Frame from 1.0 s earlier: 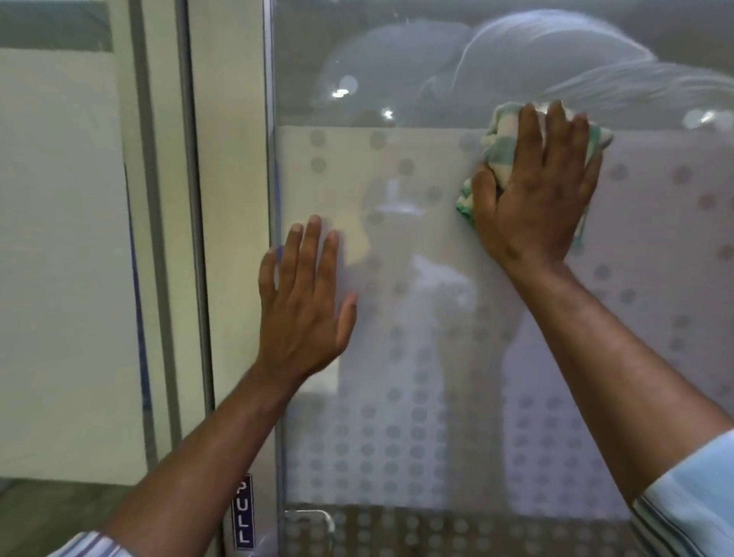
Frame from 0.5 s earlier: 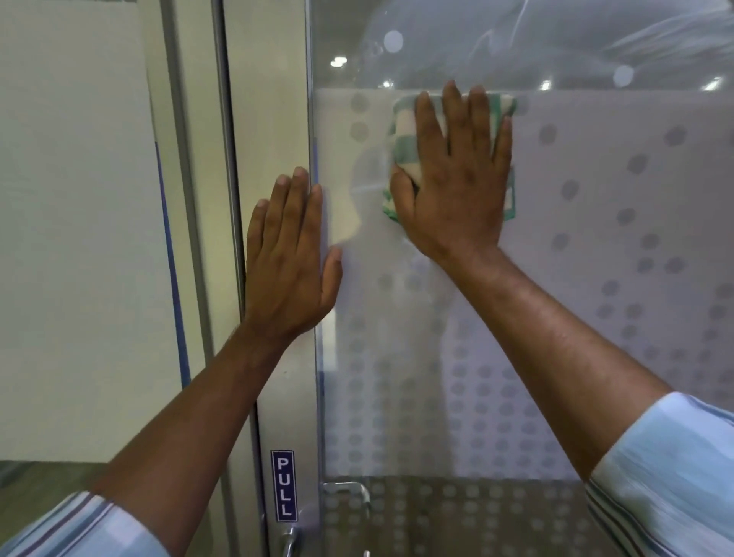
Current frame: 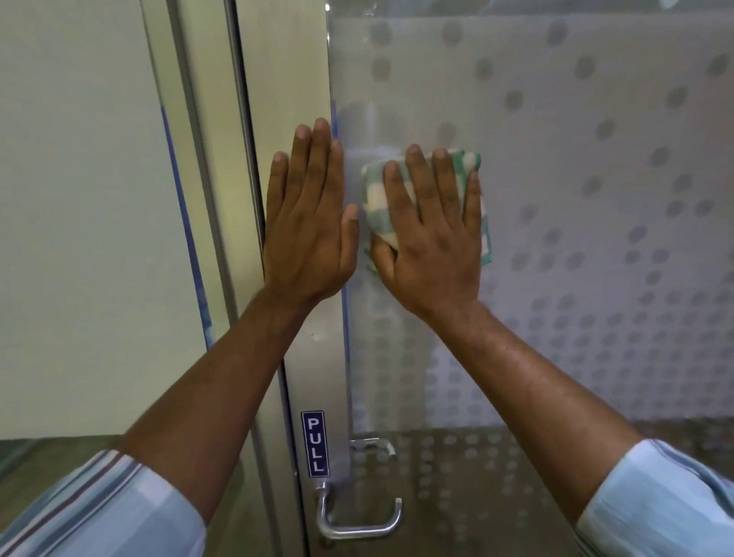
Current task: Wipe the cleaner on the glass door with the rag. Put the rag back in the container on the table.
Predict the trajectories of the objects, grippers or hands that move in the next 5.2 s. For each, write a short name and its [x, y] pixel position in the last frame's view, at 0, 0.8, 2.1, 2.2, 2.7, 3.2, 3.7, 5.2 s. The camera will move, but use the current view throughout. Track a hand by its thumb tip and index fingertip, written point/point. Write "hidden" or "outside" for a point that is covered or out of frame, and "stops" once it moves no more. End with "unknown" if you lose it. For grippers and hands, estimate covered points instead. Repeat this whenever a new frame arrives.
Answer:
green and white striped rag: [427, 209] [420, 356] [592, 380] [587, 400] outside hidden hidden hidden
left hand: [346, 196]/[322, 137] [368, 209]/[336, 146] [558, 413]/[534, 373] [594, 462]/[556, 408] outside unknown
right hand: [386, 219]/[408, 162] [382, 382]/[394, 333] [606, 384]/[603, 336] [608, 396]/[592, 348] outside/[436, 531] unknown

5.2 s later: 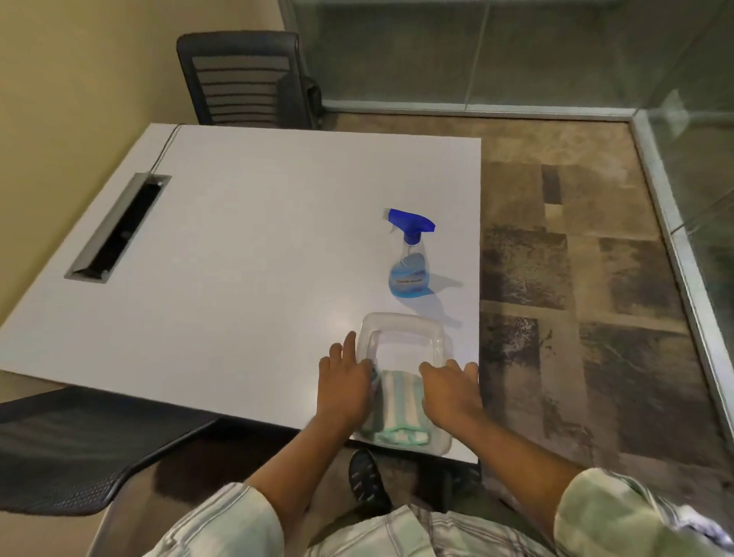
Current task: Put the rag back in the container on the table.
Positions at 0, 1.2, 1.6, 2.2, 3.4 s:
blue spray bottle: [411, 257] [411, 261] [413, 262] [410, 250] [403, 333]
left hand: [375, 378]/[368, 365] [406, 271]/[395, 245] [408, 268]/[409, 261] [406, 262]/[405, 244] [402, 339]/[404, 323]
right hand: [440, 391]/[427, 383] [414, 261]/[436, 238] [410, 258]/[420, 245] [408, 250]/[420, 231] [403, 333]/[408, 314]

